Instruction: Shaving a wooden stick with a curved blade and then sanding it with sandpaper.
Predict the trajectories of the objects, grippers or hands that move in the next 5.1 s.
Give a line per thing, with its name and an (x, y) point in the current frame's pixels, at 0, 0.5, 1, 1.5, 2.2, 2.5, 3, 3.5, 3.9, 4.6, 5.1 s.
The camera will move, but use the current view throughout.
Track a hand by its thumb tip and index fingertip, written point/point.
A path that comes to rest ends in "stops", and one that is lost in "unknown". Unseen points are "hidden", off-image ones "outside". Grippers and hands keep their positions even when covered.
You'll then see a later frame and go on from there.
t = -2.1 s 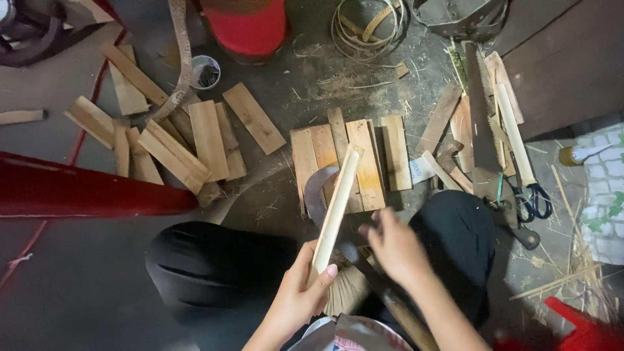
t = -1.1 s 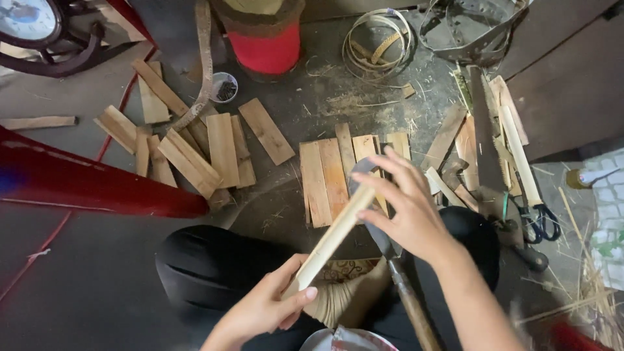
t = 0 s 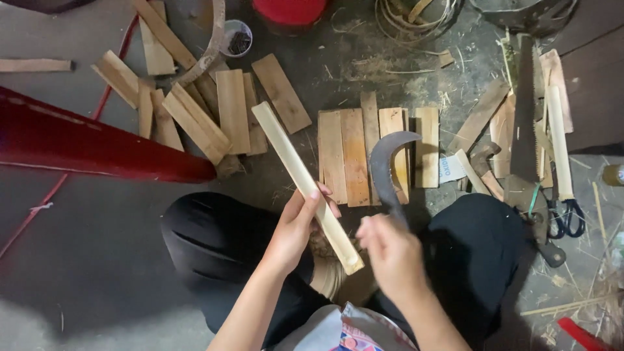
pale split bamboo strip: (307, 187) (309, 175) (312, 176) (329, 164) (355, 180) (349, 180) (336, 178) (349, 176) (336, 188) (313, 180) (399, 132)
curved sickle with wooden handle: (406, 237) (406, 237) (406, 237) (406, 237) (406, 237) (406, 237) (406, 237) (406, 237) (406, 237) (425, 257) (565, 258)
left hand: (314, 191)/(330, 192) (316, 185)/(335, 184) (329, 212)/(349, 203) (333, 216)/(348, 203) (323, 218)/(361, 237) (311, 217)/(354, 216) (301, 216)/(347, 217) (317, 227)/(350, 230) (313, 227)/(340, 225) (316, 213)/(326, 206) (405, 150)/(405, 159)
right hand: (367, 229)/(364, 233) (342, 258)/(348, 260) (355, 248)/(362, 235) (346, 254)/(347, 250) (356, 221)/(359, 227) (416, 210)/(422, 198) (366, 238)/(367, 240) (342, 230)/(353, 233) (434, 201)/(437, 191) (403, 239)/(405, 238) (527, 228)/(537, 224)

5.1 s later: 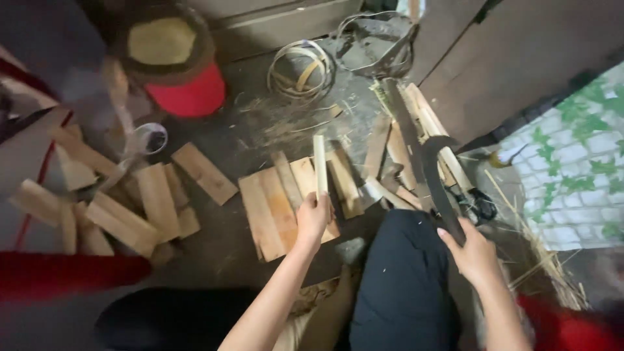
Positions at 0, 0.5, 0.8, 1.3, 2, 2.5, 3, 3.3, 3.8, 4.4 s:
pale split bamboo strip: (321, 180) (348, 147) (352, 153) stops
curved sickle with wooden handle: (466, 246) (431, 191) (424, 189) (434, 185) stops
wide yellowish wooden plank: (125, 222) (125, 222) (125, 222) (125, 222) (125, 222) (119, 203) outside outside (287, 291) (288, 239)
small piece of sandpaper with printed backing: (369, 195) (369, 195) (369, 195) (369, 195) (369, 195) (369, 195) (369, 195) (369, 195) (369, 195) (381, 191)
left hand: (323, 193)/(328, 201) (373, 175)/(354, 169) (346, 229)/(342, 203) (180, 285)/(167, 277) (184, 199)/(157, 186) (143, 195)/(122, 183) outside (161, 328)/(153, 241) (251, 271)/(267, 232) (256, 224)/(261, 214)
right hand: (443, 230)/(453, 225) (425, 192)/(429, 177) (415, 191)/(420, 177) (441, 241)/(446, 225) (469, 287)/(468, 278) (486, 261)/(474, 252) (532, 208)/(502, 162) (591, 221)/(567, 172) (374, 242)/(372, 231) (392, 192)/(391, 191)

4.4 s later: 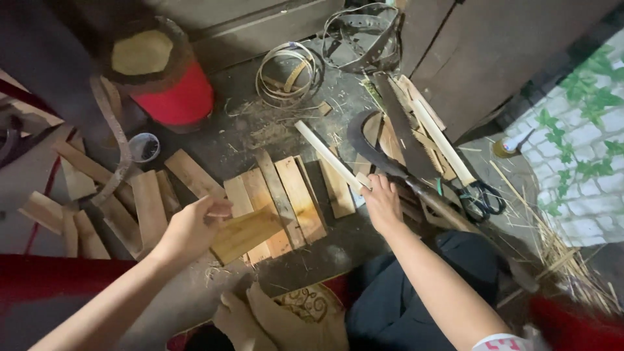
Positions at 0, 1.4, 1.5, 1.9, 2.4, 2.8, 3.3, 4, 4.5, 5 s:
wide yellowish wooden plank: (244, 234) (231, 221) (234, 220) (238, 219) (232, 221) (228, 216) (237, 211) (237, 236) (133, 226) (204, 201)
small piece of sandpaper with printed backing: (359, 195) (249, 213) (251, 211) (259, 208) (260, 199) (252, 203) (270, 193) (269, 205) (347, 192) (352, 177)
left hand: (218, 222)/(225, 213) (205, 220)/(226, 212) (210, 219)/(226, 207) (222, 227)/(234, 205) (214, 230)/(231, 205) (201, 224)/(228, 202) (201, 218)/(236, 199) (204, 229)/(242, 207) (72, 170)/(162, 136) (158, 139)/(205, 158)
right hand: (368, 195)/(367, 194) (248, 238)/(251, 219) (247, 232)/(245, 208) (257, 224)/(250, 197) (261, 219)/(247, 195) (258, 220)/(242, 192) (271, 211)/(262, 188) (269, 224)/(256, 194) (346, 195)/(339, 173) (348, 182)/(343, 166)

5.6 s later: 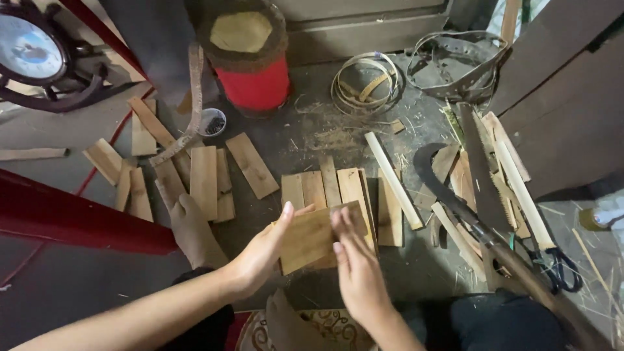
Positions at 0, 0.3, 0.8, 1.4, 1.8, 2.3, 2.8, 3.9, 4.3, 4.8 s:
wide yellowish wooden plank: (320, 236) (321, 234) (314, 241) (320, 231) (320, 228) (329, 235) (332, 236) (336, 237) (338, 238) (334, 235)
small piece of sandpaper with printed backing: (348, 218) (356, 231) (363, 221) (335, 238) (342, 238) (376, 219) (351, 244) (363, 229) (367, 239) (395, 217)
left hand: (290, 205)/(318, 206) (281, 211)/(315, 206) (272, 209)/(315, 211) (267, 205)/(314, 203) (275, 213)/(313, 203) (301, 251)/(320, 233) (301, 251)/(321, 236) (313, 284)/(328, 232) (307, 279)/(326, 233) (303, 274)/(322, 230)
right hand: (337, 243)/(337, 209) (347, 255)/(347, 220) (351, 243)/(353, 213) (335, 267)/(333, 229) (337, 269)/(336, 231) (372, 247)/(370, 214) (352, 278)/(345, 240) (371, 257)/(367, 225) (373, 264)/(369, 232) (386, 243)/(384, 217)

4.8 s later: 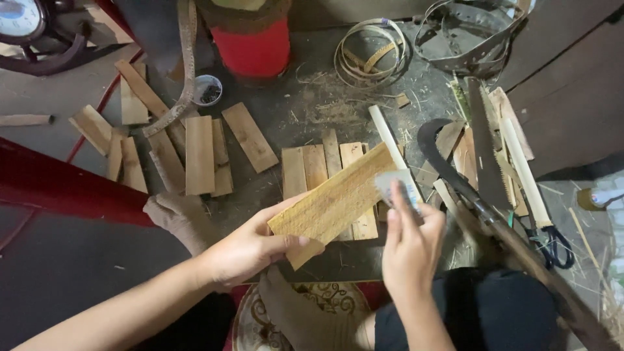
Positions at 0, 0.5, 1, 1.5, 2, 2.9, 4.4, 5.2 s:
small piece of sandpaper with printed backing: (397, 189) (394, 185) (366, 194) (336, 221) (343, 217) (339, 221) (365, 194) (339, 212)
right hand: (385, 216)/(385, 189) (382, 210)/(380, 184) (358, 224)/(356, 196) (345, 245)/(338, 216) (352, 239)/(344, 214) (344, 245)/(339, 217) (360, 223)/(358, 196) (346, 234)/(343, 208)

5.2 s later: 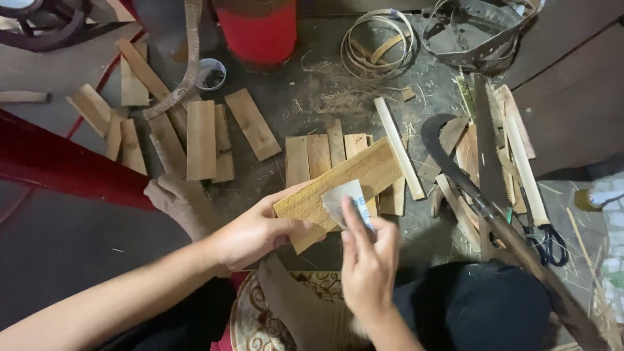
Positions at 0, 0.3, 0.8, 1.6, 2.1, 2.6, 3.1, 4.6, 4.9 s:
wide yellowish wooden plank: (338, 194) (338, 195) (341, 194) (339, 193) (338, 195) (338, 203) (336, 228) (376, 200) (378, 200)
small piece of sandpaper with printed backing: (346, 204) (348, 205) (348, 210) (347, 209) (471, 198) (408, 211) (399, 241) (405, 254) (404, 251)
left hand: (300, 228)/(321, 187) (302, 229)/(322, 185) (305, 229)/(326, 187) (302, 228)/(322, 186) (309, 226)/(321, 180) (300, 224)/(323, 192) (301, 237)/(333, 209) (171, 75)/(163, 67) (118, 136)/(134, 133)
right hand: (352, 226)/(351, 200) (351, 226)/(352, 201) (349, 232)/(349, 206) (350, 234)/(350, 205) (472, 204)/(473, 200) (427, 216)/(409, 207) (403, 218)/(399, 219) (416, 232)/(410, 231) (418, 235)/(406, 229)

